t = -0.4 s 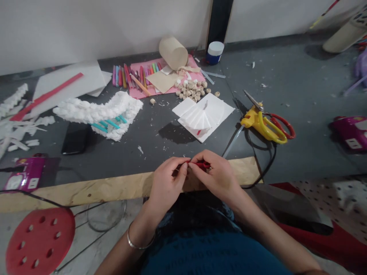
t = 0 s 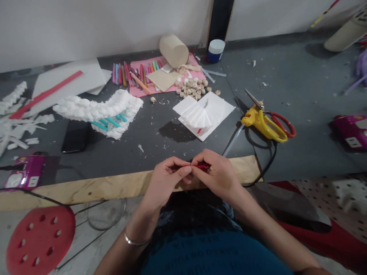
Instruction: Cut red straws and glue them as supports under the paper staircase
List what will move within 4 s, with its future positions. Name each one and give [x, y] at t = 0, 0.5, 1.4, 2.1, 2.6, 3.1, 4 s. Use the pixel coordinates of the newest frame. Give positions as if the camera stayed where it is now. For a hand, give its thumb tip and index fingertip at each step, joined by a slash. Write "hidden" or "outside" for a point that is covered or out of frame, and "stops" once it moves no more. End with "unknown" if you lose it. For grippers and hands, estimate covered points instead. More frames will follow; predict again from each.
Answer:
left hand: [191, 166]/[189, 167] [185, 166]/[195, 168] [184, 167]/[188, 168] [188, 167]/[190, 166] [186, 167]/[188, 165] [186, 167]/[188, 167] [183, 163]/[183, 165]

